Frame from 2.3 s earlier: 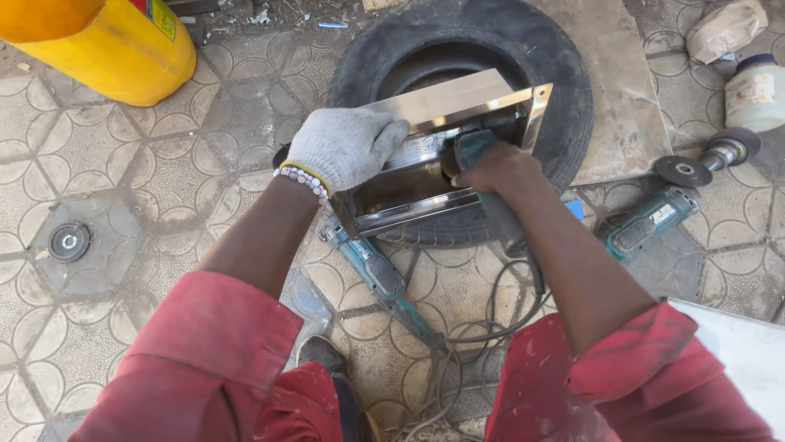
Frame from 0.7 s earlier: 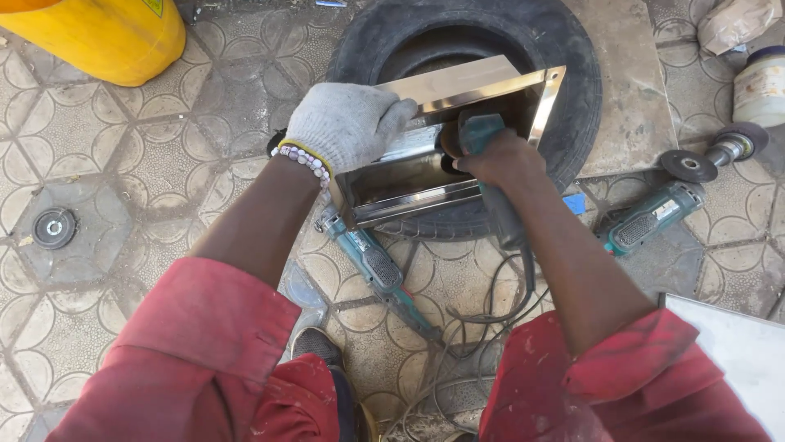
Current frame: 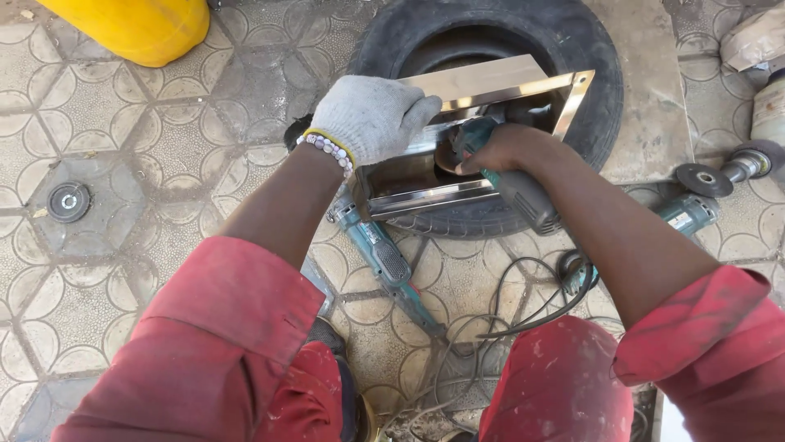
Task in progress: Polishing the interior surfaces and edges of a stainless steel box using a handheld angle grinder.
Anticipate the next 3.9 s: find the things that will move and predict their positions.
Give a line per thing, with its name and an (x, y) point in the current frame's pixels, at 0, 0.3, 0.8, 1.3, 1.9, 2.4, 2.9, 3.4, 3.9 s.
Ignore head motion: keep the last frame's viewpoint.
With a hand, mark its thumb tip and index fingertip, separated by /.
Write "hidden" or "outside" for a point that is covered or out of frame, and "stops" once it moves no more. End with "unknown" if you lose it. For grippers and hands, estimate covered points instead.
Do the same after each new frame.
teal and grey angle grinder: (505, 176) (513, 169) (503, 170) (436, 190) (504, 178) (503, 173) (486, 176) (469, 175) (451, 169)
left hand: (430, 102)/(396, 125) (431, 107)/(418, 119) (434, 104)/(408, 124) (425, 110)/(403, 125) (434, 96)/(405, 119) (429, 98)/(405, 115) (439, 95)/(405, 118) (435, 96)/(413, 115) (423, 114)/(419, 114)
right hand: (456, 174)/(492, 157) (465, 156)/(506, 151) (447, 169)/(486, 146) (386, 180)/(425, 154) (455, 168)/(491, 157) (455, 162)/(513, 131) (432, 171)/(475, 144) (419, 176)/(455, 157) (403, 168)/(430, 143)

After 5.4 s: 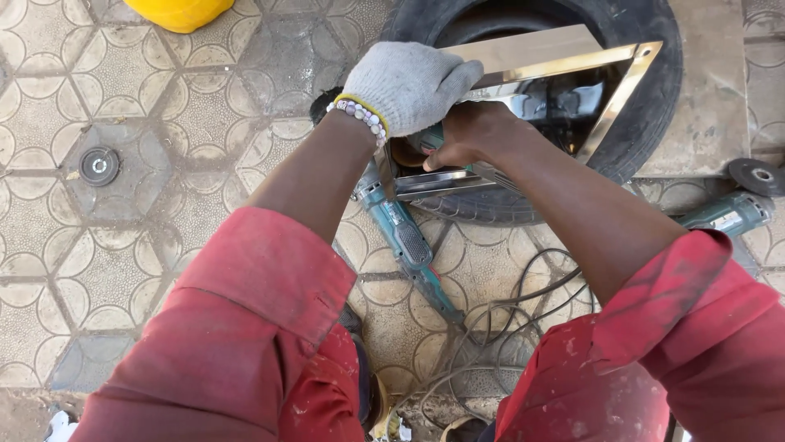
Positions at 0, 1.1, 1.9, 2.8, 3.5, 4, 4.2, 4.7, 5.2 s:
teal and grey angle grinder: (464, 156) (461, 185) (527, 193) (462, 184) (578, 197) (509, 205) (568, 188) (479, 207) (556, 181)
left hand: (468, 78)/(449, 90) (478, 67)/(438, 96) (470, 69)/(448, 90) (469, 71)/(439, 100) (486, 66)/(442, 98) (470, 74)/(449, 95) (483, 64)/(442, 97) (473, 67)/(433, 96) (488, 63)/(451, 96)
right hand: (421, 169)/(446, 115) (416, 186)/(449, 166) (468, 184)/(503, 178) (416, 174)/(452, 153) (530, 163)/(567, 171) (461, 180)/(487, 175) (528, 160)/(556, 165) (430, 185)/(463, 175) (508, 163)/(528, 150)

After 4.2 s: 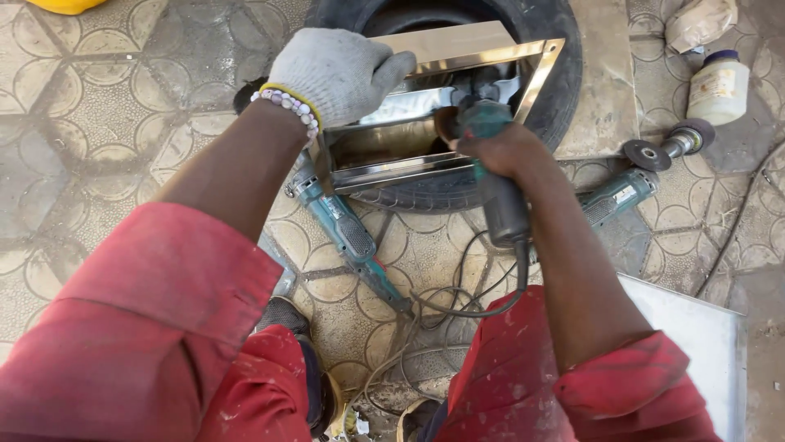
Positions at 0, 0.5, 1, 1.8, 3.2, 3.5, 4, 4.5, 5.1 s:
teal and grey angle grinder: (494, 174) (415, 197) (483, 168) (391, 187) (460, 151) (438, 162) (464, 144) (493, 138) (457, 148)
left hand: (407, 55)/(371, 89) (398, 59)/(362, 88) (412, 55)/(380, 88) (412, 52)/(367, 93) (415, 45)/(373, 82) (413, 40)/(369, 89) (416, 51)/(375, 86) stops
right hand: (457, 150)/(483, 154) (366, 178)/(398, 166) (439, 153)/(457, 140) (349, 181)/(376, 168) (424, 123)/(453, 128) (395, 142)/(438, 128) (416, 147)/(450, 139) (440, 137)/(479, 111) (410, 144)/(442, 132)

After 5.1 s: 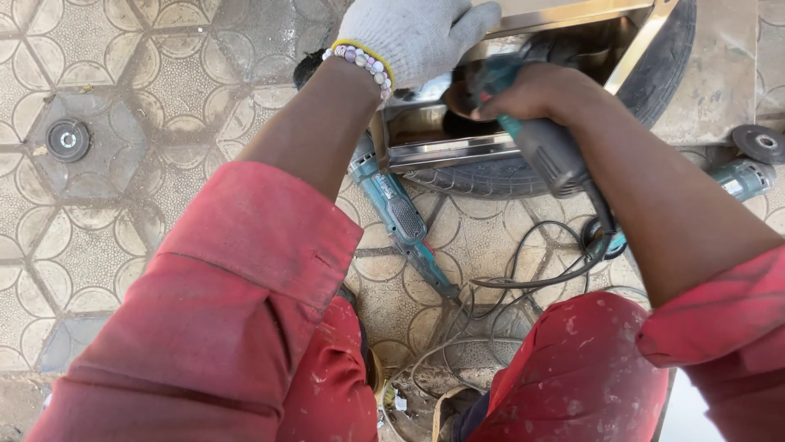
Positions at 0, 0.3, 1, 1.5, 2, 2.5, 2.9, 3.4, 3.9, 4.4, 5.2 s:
teal and grey angle grinder: (530, 126) (475, 140) (533, 127) (443, 139) (463, 123) (461, 145) (475, 170) (429, 185) (424, 177) (426, 175) (420, 158)
left hand: (494, 11)/(448, 43) (491, 13)/(439, 56) (490, 13)/(439, 51) (480, 13)/(426, 57) (477, 14)/(423, 55) (477, 15)/(425, 56) (471, 20)/(445, 40) (468, 19)/(440, 46) (482, 14)/(448, 40) (490, 10)/(454, 34) (477, 18)/(444, 33)
right hand: (477, 120)/(513, 108) (427, 128)/(464, 103) (477, 119)/(529, 101) (406, 133)/(437, 103) (443, 119)/(430, 92) (414, 159)/(446, 129) (438, 131)/(446, 134) (420, 125)/(415, 154) (421, 124)/(407, 154) (422, 120)/(409, 149) (420, 102)/(406, 136)

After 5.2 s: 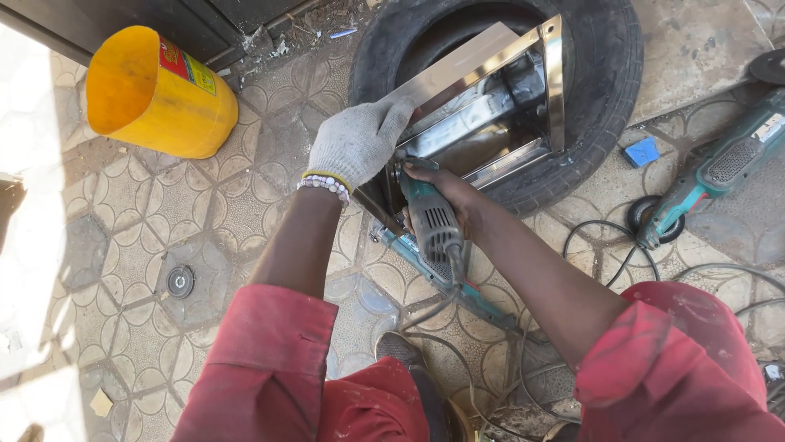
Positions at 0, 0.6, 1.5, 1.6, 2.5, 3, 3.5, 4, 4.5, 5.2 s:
stainless steel box: (464, 125) (464, 123) (464, 125) (465, 125) (464, 130) (460, 129) (459, 132) (460, 130) (455, 128) (392, 106)
teal and grey angle grinder: (428, 211) (438, 224) (435, 217) (428, 207) (431, 193) (430, 200) (433, 190) (466, 235) (474, 234) (492, 227)
left hand: (412, 102)/(402, 115) (408, 101)/(398, 120) (412, 99)/(402, 121) (409, 102)/(402, 123) (404, 104)/(401, 121) (401, 104)/(401, 110) (395, 111)/(389, 112) (397, 102)/(391, 104) (458, 102)/(428, 101) (363, 149)/(362, 180)
right hand: (408, 168)/(413, 196) (413, 183)/(420, 211) (411, 178)/(419, 207) (406, 170)/(413, 198) (391, 155)/(403, 174) (398, 164)/(412, 180) (389, 162)/(407, 166) (426, 196)/(433, 219) (442, 187)/(445, 205) (446, 200)/(471, 190)

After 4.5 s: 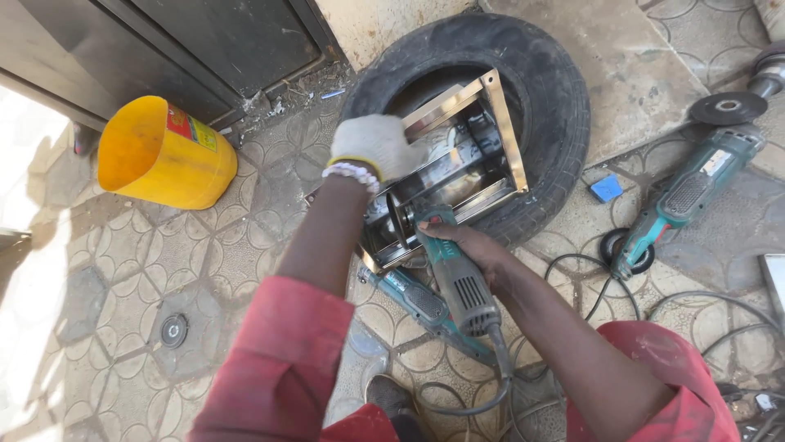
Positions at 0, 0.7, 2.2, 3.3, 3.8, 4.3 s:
stainless steel box: (427, 172) (370, 154) (401, 149) (417, 140) stops
teal and grey angle grinder: (451, 268) (465, 260) (438, 220) (451, 235) (459, 250) (446, 245)
left hand: (426, 150)/(402, 149) (346, 193)/(346, 222) (380, 216)/(369, 224) (380, 206)/(373, 216) (377, 202)/(371, 209) (380, 202)/(372, 208)
right hand: (418, 225)/(424, 242) (420, 236)/(445, 226) (405, 215)/(425, 199) (402, 232)/(445, 214) (415, 246)/(455, 234) (413, 244)/(442, 219)

